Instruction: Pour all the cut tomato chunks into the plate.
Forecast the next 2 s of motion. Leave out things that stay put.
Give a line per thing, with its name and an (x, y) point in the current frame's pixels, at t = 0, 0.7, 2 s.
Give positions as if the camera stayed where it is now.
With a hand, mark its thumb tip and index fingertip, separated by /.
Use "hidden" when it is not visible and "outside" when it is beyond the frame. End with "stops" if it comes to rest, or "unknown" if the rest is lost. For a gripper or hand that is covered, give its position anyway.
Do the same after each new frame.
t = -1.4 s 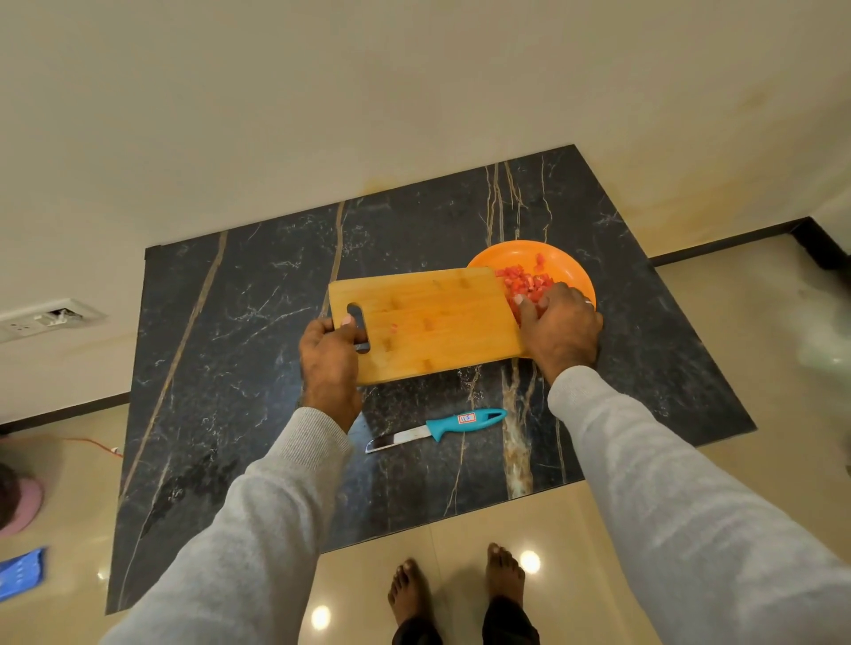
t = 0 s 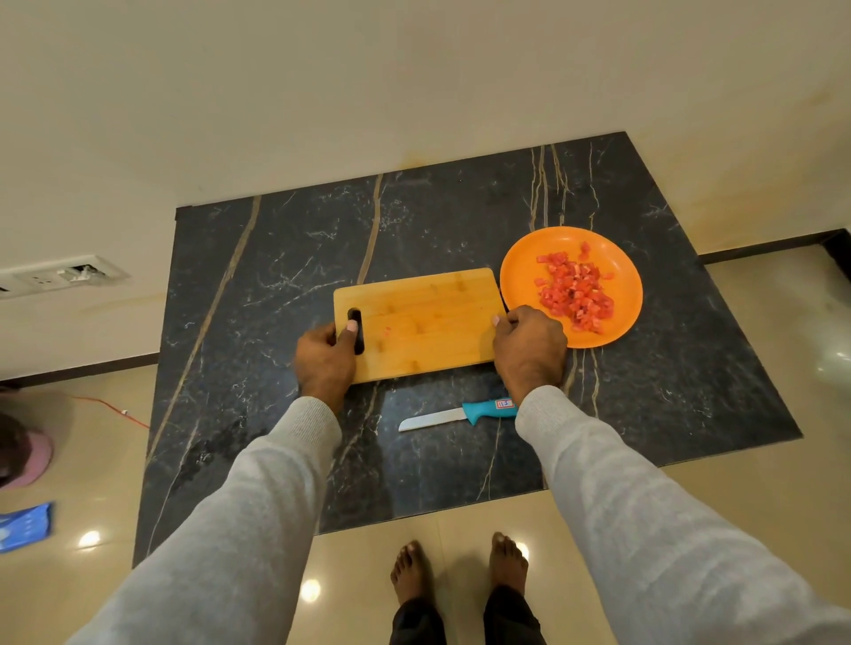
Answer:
knife with a blue handle: (468, 412) (468, 412) (625, 186)
left hand: (350, 318)/(357, 334) (372, 328)/(362, 328) (568, 182)/(561, 191)
right hand: (501, 314)/(507, 323) (480, 371)/(483, 368) (626, 193)/(652, 196)

